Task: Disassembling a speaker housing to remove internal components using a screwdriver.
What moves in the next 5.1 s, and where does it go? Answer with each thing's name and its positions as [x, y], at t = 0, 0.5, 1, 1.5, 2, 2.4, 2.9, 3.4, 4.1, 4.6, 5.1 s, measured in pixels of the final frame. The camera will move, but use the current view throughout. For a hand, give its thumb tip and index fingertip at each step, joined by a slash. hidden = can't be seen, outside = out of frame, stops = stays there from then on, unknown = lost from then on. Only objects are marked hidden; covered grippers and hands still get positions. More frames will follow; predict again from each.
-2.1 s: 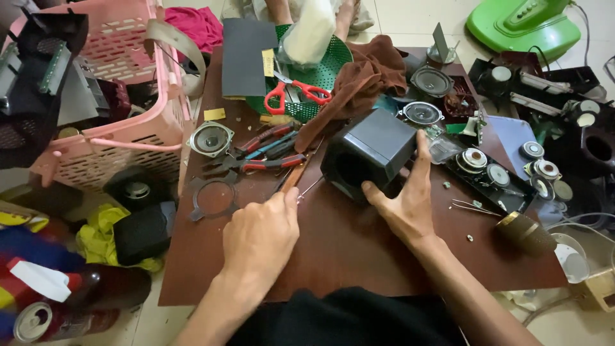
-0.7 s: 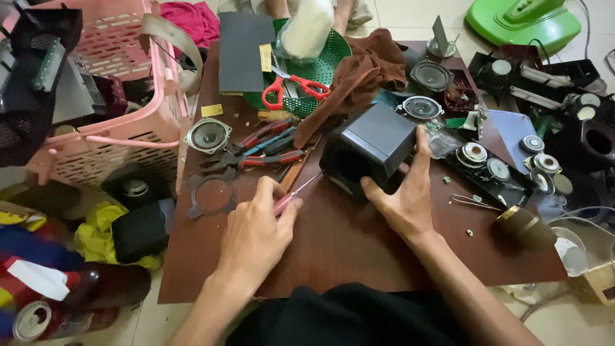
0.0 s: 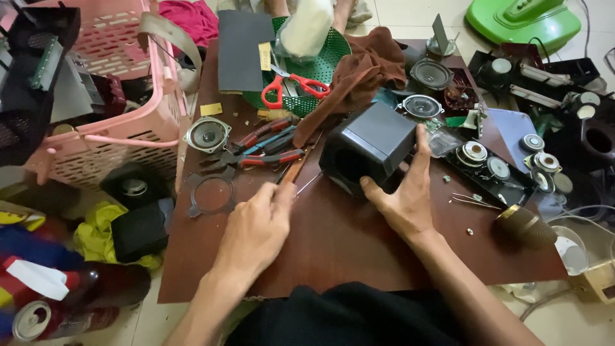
black speaker housing box: [372, 145] [371, 145] [371, 145] [383, 137] [380, 138] [379, 140] [378, 140] [372, 143] [367, 144] stops
black speaker front frame: [351, 167] [350, 168] [350, 166] [373, 150] [371, 151] [369, 153] [368, 154] [353, 163] [345, 167] stops
red-handled screwdriver: [296, 195] [293, 197] [290, 189] [298, 188] [298, 188] [306, 189] [303, 189] [300, 187] [283, 185] [287, 189] [289, 191]
left hand: [292, 192]/[288, 207] [303, 211]/[290, 202] [288, 191]/[280, 210] [293, 193]/[285, 204] [301, 191]/[290, 199] [312, 200]/[288, 173] [293, 184]/[283, 207] [298, 187]/[281, 212] [280, 169]/[273, 196] [280, 177]/[277, 204] [285, 184]/[278, 212]
right hand: [359, 184]/[420, 129] [359, 184]/[419, 130] [358, 184]/[419, 128] [396, 159]/[424, 121] [391, 163]/[423, 121] [387, 166]/[423, 120] [386, 168]/[423, 121] [359, 174]/[421, 118] [347, 184]/[414, 121] stops

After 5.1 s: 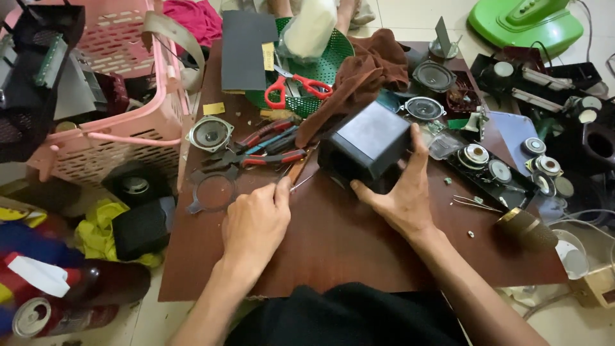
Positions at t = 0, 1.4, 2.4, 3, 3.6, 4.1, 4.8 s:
black speaker housing box: [368, 145] [368, 144] [370, 143] [369, 141] [370, 141] [370, 140] [389, 130]
black speaker front frame: [346, 168] [346, 167] [348, 166] [349, 163] [350, 162] [351, 161] [380, 141]
red-handled screwdriver: [291, 190] [295, 190] [295, 192] [295, 193] [295, 192] [300, 193] [309, 179]
left hand: [287, 183]/[280, 210] [299, 196]/[286, 191] [290, 186]/[286, 210] [312, 197]/[288, 195] [305, 194]/[289, 198] [295, 191]/[293, 213] [321, 181]/[306, 184]
right hand: [348, 187]/[415, 122] [348, 186]/[415, 123] [348, 185]/[417, 124] [354, 185]/[417, 122] [356, 184]/[415, 121] [356, 180]/[416, 118] [391, 153]/[429, 110]

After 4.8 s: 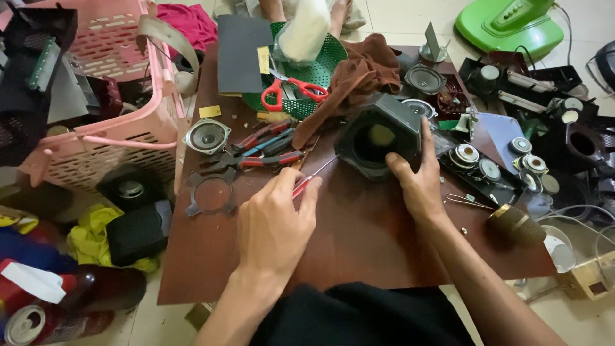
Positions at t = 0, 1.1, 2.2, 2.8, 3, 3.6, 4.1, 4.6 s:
black speaker housing box: [383, 132] [371, 141] [369, 142] [378, 133] stops
black speaker front frame: [375, 143] [357, 160] [352, 162] [369, 146] [369, 146] [371, 145] [371, 144] [369, 149]
red-handled screwdriver: [307, 181] [308, 189] [302, 197] [317, 183] [319, 183] [318, 182] [321, 184] [325, 188]
left hand: [319, 183]/[304, 186] [314, 198]/[298, 197] [295, 191]/[308, 200] [322, 192]/[312, 188] [321, 193]/[312, 188] [322, 191]/[314, 187] [323, 195]/[314, 190] [330, 196]/[311, 195]
right hand: [385, 154]/[422, 112] [368, 174]/[418, 115] [364, 177]/[416, 115] [385, 156]/[419, 108] [385, 154]/[419, 107] [386, 151]/[419, 107] [385, 150]/[418, 105] [388, 162]/[415, 111]

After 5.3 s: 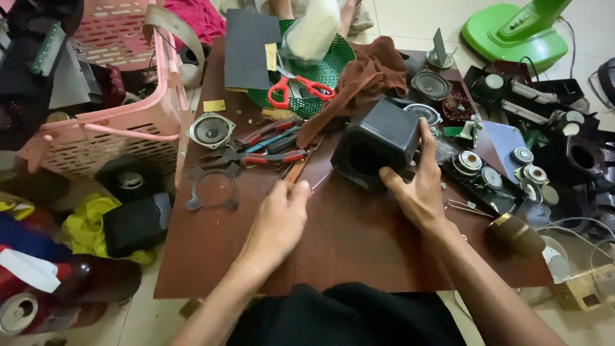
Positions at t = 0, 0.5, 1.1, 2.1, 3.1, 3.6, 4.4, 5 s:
black speaker housing box: [379, 140] [377, 142] [375, 143] [375, 145] [374, 144] [373, 142] [390, 132] [394, 133]
black speaker front frame: [367, 160] [363, 163] [360, 164] [359, 169] [358, 166] [357, 164] [381, 141] [392, 136]
left hand: [310, 185]/[303, 196] [323, 200]/[303, 203] [314, 203]/[300, 199] [313, 202]/[298, 209] [293, 189]/[309, 206] [301, 195]/[306, 215] [323, 189]/[310, 186] [320, 205]/[307, 201]
right hand: [381, 172]/[425, 117] [376, 175]/[424, 117] [374, 177]/[425, 118] [371, 183]/[423, 120] [370, 180]/[419, 119] [374, 182]/[417, 118] [401, 154]/[423, 113] [428, 134]/[402, 141]

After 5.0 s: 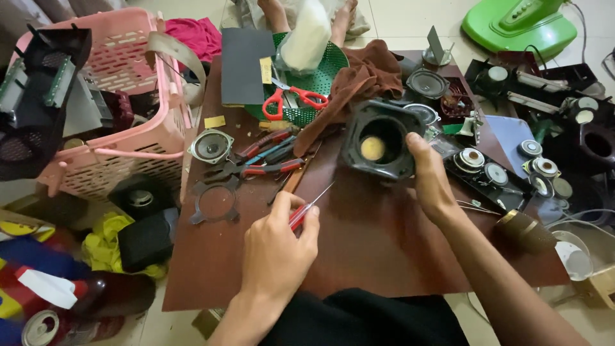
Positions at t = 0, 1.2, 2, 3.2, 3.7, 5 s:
black speaker housing box: [384, 137] [355, 164] [351, 167] [346, 163] [349, 164] [371, 155]
black speaker front frame: [382, 140] [359, 152] [354, 153] [351, 147] [352, 148] [360, 179]
red-handled screwdriver: [307, 208] hidden hidden [333, 209] stops
left hand: [312, 213]/[300, 210] [353, 194]/[322, 143] [353, 194]/[312, 152] [349, 189]/[336, 144] [355, 196]/[319, 149] [335, 180]/[325, 171]
right hand: [416, 137]/[395, 145] [348, 190]/[354, 169] [344, 189]/[349, 169] [345, 180]/[350, 163] [334, 176]/[342, 160] [412, 126]/[399, 123]

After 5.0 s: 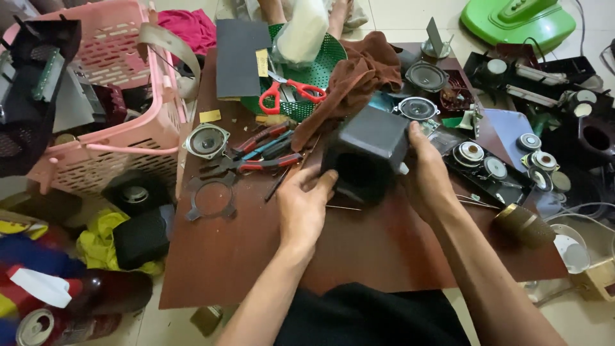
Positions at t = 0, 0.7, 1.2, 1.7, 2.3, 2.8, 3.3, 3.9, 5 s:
black speaker housing box: [370, 149] [373, 148] [370, 145] [380, 146] [373, 134] [370, 151] [370, 151] [370, 151] [395, 152]
black speaker front frame: [358, 173] [355, 173] [338, 164] [330, 151] [284, 181] [291, 188] [346, 230] [290, 205] [312, 166]
left hand: [332, 174]/[322, 165] [338, 173]/[326, 165] [323, 169]/[310, 160] [327, 158]/[317, 161] [309, 164]/[307, 153] [312, 172]/[324, 171] [353, 212]/[364, 194] [300, 195]/[313, 177] [302, 186]/[292, 178]
right hand: [411, 119]/[398, 115] [416, 121]/[395, 129] [407, 130]/[389, 134] [423, 127]/[400, 130] [425, 113]/[411, 118] [418, 154]/[420, 166] [374, 198]/[353, 209] [538, 159]/[529, 151] [370, 182]/[449, 154]

